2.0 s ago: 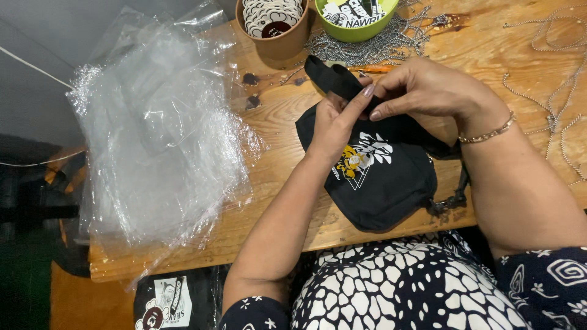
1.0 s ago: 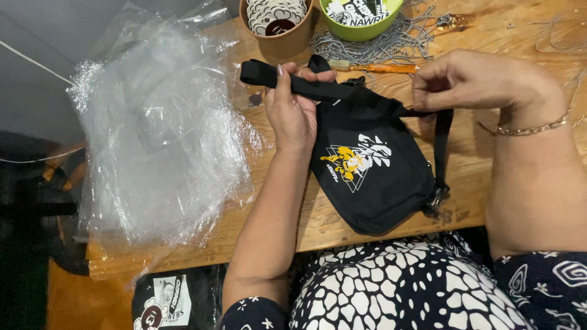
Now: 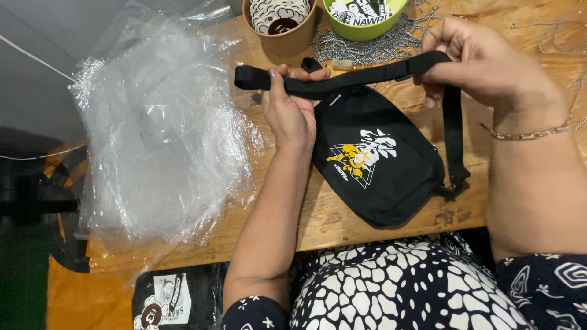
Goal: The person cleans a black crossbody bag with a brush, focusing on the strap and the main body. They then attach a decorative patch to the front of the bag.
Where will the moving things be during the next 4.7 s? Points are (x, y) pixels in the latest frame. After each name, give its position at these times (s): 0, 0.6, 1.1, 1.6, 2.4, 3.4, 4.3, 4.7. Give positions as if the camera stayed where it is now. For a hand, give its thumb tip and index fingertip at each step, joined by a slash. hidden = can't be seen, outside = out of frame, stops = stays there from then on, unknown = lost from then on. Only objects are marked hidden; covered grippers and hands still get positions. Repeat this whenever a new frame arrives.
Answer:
black crossbody bag with printed graphic: (376, 156) (382, 147) (385, 150) (371, 152) (365, 148) (362, 138) stops
left hand: (273, 70)/(286, 72) (301, 70)/(310, 69) (410, 119)/(384, 74) (412, 125)/(401, 88) (389, 110)/(395, 90) (381, 133)/(387, 105) (376, 122)/(373, 115) (376, 122)/(373, 119)
right hand: (420, 74)/(423, 59) (455, 87)/(437, 60) (390, 84)/(389, 71) (372, 81)/(378, 65) (386, 115)/(372, 97) (389, 75)/(378, 44) (388, 73)/(388, 68) (380, 93)/(368, 80)

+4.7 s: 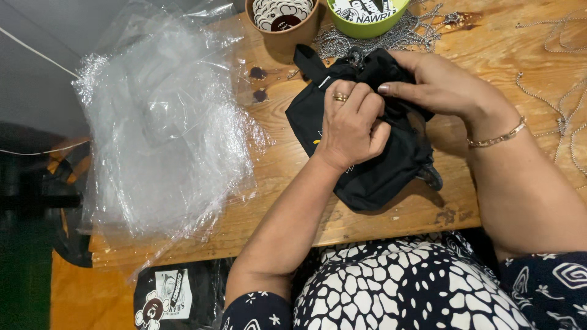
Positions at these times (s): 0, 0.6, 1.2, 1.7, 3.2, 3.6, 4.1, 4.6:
left hand: (377, 118)/(374, 116) (371, 113)/(367, 114) (380, 114)/(378, 107) (376, 107)/(348, 66) (378, 102)/(356, 63) (380, 103)/(356, 65) (381, 104)/(353, 67) (375, 101)/(349, 65)
right hand: (382, 90)/(370, 76) (385, 99)/(368, 89) (382, 111)/(396, 112) (382, 105)/(380, 103) (377, 107)/(385, 113) (375, 101)/(366, 98) (388, 110)/(381, 111) (396, 113)/(371, 88)

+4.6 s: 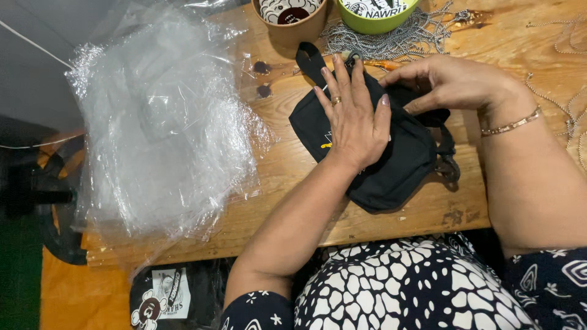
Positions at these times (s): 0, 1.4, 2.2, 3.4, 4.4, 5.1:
black crossbody bag with printed graphic: (365, 143) (365, 146) (358, 147) (354, 144) (353, 151) (353, 151)
left hand: (384, 99)/(358, 61) (391, 101)/(371, 63) (382, 99)/(374, 101) (373, 98)/(362, 98) (383, 96)/(360, 71) (358, 83)/(339, 68)
right hand: (405, 112)/(379, 85) (382, 109)/(354, 73) (396, 93)/(388, 92) (380, 110)/(372, 100) (380, 121)/(389, 124) (367, 134)/(372, 130)

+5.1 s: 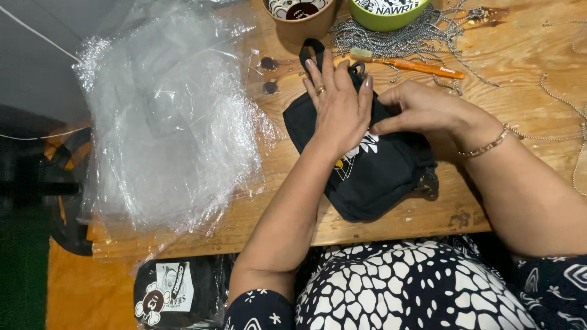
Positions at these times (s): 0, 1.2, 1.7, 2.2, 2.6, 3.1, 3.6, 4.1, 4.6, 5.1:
black crossbody bag with printed graphic: (360, 149) (353, 136) (362, 140) (360, 144) (357, 145) (358, 145) stops
left hand: (367, 81)/(347, 65) (373, 98)/(341, 71) (391, 101)/(358, 73) (391, 107)/(364, 76) (389, 106)/(361, 76) (400, 109)/(364, 76) (379, 118)/(361, 79) (381, 119)/(366, 82) (380, 117)/(363, 73) (398, 128)/(372, 76)
right hand: (374, 133)/(380, 129) (367, 112)/(354, 93) (389, 114)/(408, 115) (397, 128)/(404, 125) (383, 128)/(354, 115) (400, 127)/(386, 114) (403, 128)/(429, 119) (402, 140)/(416, 130) (385, 104)/(375, 96) (379, 100)/(381, 97)

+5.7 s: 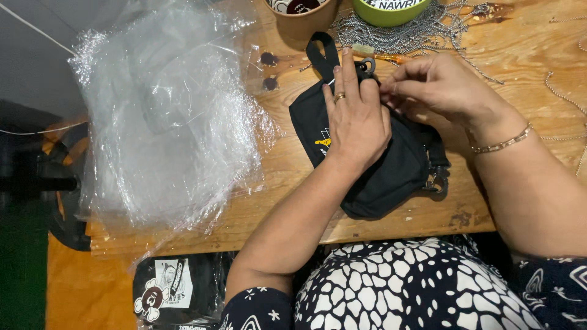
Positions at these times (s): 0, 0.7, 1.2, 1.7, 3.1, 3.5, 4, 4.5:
black crossbody bag with printed graphic: (363, 147) (366, 149) (365, 152) (367, 160) (372, 160) (377, 160) (374, 164) (364, 149)
left hand: (381, 103)/(371, 96) (388, 107)/(382, 88) (394, 106)/(384, 97) (397, 110)/(387, 77) (368, 116)/(361, 92) (362, 103)/(353, 104) (376, 112)/(358, 108) (359, 94)/(342, 97)
right hand: (388, 87)/(383, 91) (400, 57)/(388, 88) (407, 49)/(355, 113) (382, 63)/(349, 92) (379, 109)/(375, 102) (398, 119)/(404, 103) (402, 130)/(410, 126) (397, 123)/(399, 107)

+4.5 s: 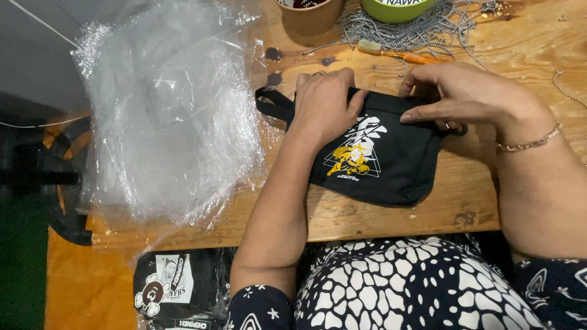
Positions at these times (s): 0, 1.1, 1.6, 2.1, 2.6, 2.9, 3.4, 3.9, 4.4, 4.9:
black crossbody bag with printed graphic: (369, 147) (379, 154) (383, 149) (383, 144) (377, 140) (379, 140) (377, 142) (379, 144) (378, 145) (373, 145)
left hand: (365, 91)/(347, 94) (388, 101)/(371, 102) (387, 102)/(369, 99) (365, 85)/(367, 71) (350, 78)/(337, 93) (371, 85)/(352, 87) (365, 85)/(348, 90) (374, 96)/(363, 92) (372, 98)/(361, 96) (357, 95)/(347, 92)
right hand: (403, 121)/(405, 105) (402, 124)/(426, 123) (394, 110)/(417, 116) (381, 87)/(396, 96) (390, 82)/(418, 89) (384, 79)/(407, 80) (387, 78)/(412, 78) (381, 80)/(396, 83) (375, 88)/(392, 89) (374, 102)/(374, 88)

